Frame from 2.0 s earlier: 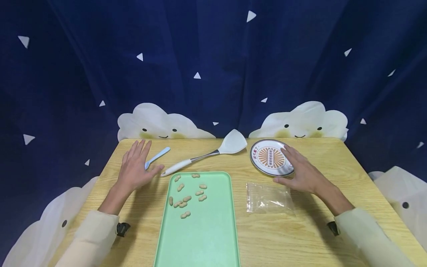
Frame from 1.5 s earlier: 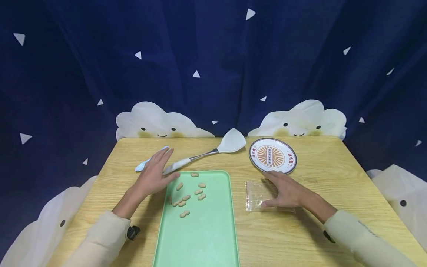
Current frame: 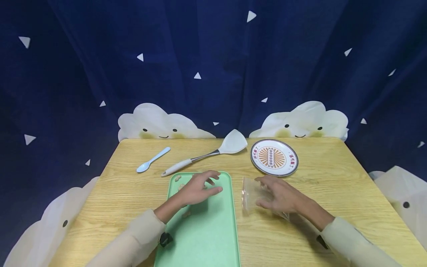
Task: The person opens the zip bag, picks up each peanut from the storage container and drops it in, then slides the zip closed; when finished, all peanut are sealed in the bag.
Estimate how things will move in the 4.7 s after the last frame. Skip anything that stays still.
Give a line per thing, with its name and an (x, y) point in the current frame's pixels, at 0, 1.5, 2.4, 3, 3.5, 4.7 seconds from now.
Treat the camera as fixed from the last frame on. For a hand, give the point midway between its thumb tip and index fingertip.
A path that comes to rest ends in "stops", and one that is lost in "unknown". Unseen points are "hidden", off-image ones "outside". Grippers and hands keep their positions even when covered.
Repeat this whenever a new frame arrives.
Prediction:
clear plastic zip bag: (263, 198) (257, 197) (256, 206) (256, 205) (257, 205) (251, 195)
left hand: (224, 181) (242, 191) (247, 192) (247, 193) (248, 195) (242, 191)
right hand: (257, 190) (251, 192) (248, 196) (251, 196) (251, 194) (254, 191)

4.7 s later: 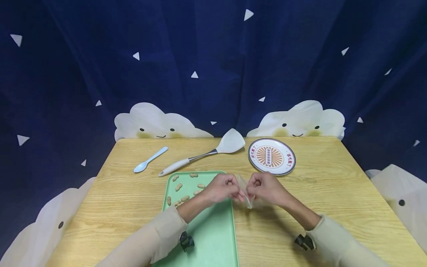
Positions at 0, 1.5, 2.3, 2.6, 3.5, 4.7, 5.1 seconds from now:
left hand: (240, 190) (244, 190) (240, 189) (241, 190) (241, 192) (228, 186) (207, 194)

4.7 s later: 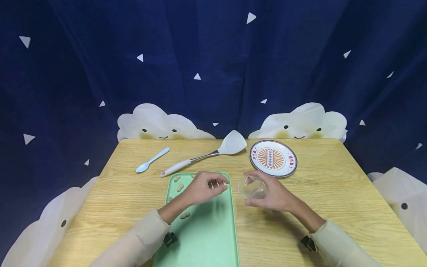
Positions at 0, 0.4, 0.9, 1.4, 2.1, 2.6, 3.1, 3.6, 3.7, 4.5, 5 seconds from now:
peanut in shell: hidden hidden (204, 197) (204, 196) (224, 177) (243, 186) hidden hidden hidden hidden hidden
left hand: (229, 186) (208, 194) (203, 200) (204, 199) (225, 179) (243, 187) (238, 183) (212, 182) (208, 184) (201, 195) (203, 195)

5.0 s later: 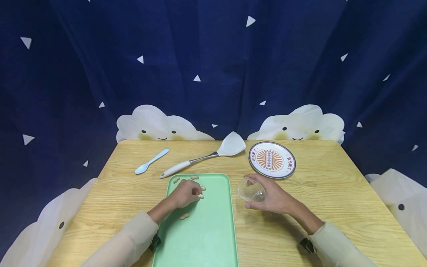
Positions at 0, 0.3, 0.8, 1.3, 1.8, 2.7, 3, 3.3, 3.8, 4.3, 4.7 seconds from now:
peanut in shell: (200, 196) (203, 189) (218, 182) (242, 187) hidden hidden hidden hidden hidden hidden hidden
peanut in shell: (203, 188) (203, 188) (203, 188) (203, 188) (203, 188) (203, 188) (203, 188) (202, 188) (203, 188) (218, 180) (238, 185)
left hand: (202, 196) (208, 189) (222, 182) (243, 186) (243, 187) (208, 183) (206, 186) (206, 188) (207, 188) (222, 180) (240, 186)

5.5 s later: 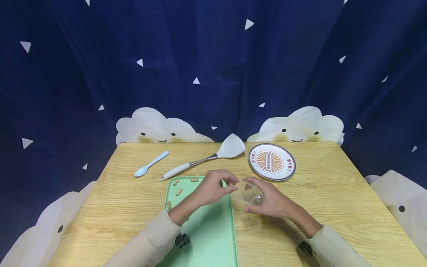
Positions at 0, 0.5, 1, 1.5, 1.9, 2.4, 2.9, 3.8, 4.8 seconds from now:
peanut in shell: hidden hidden (186, 202) (186, 201) (188, 202) (199, 187) (231, 185) hidden hidden
left hand: (239, 186) (208, 181) (190, 196) (190, 201) (192, 202) (204, 187) (235, 186) (223, 187) (176, 199)

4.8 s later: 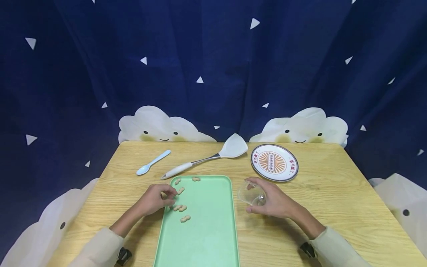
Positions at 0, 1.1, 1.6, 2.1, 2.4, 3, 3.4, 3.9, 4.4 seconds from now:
peanut in shell: (170, 203) (175, 201) (197, 184) (232, 188) (244, 190) hidden hidden hidden hidden
left hand: (177, 198) (180, 202) (200, 185) (236, 187) (245, 190) (223, 185) (200, 190) (184, 200) (182, 208)

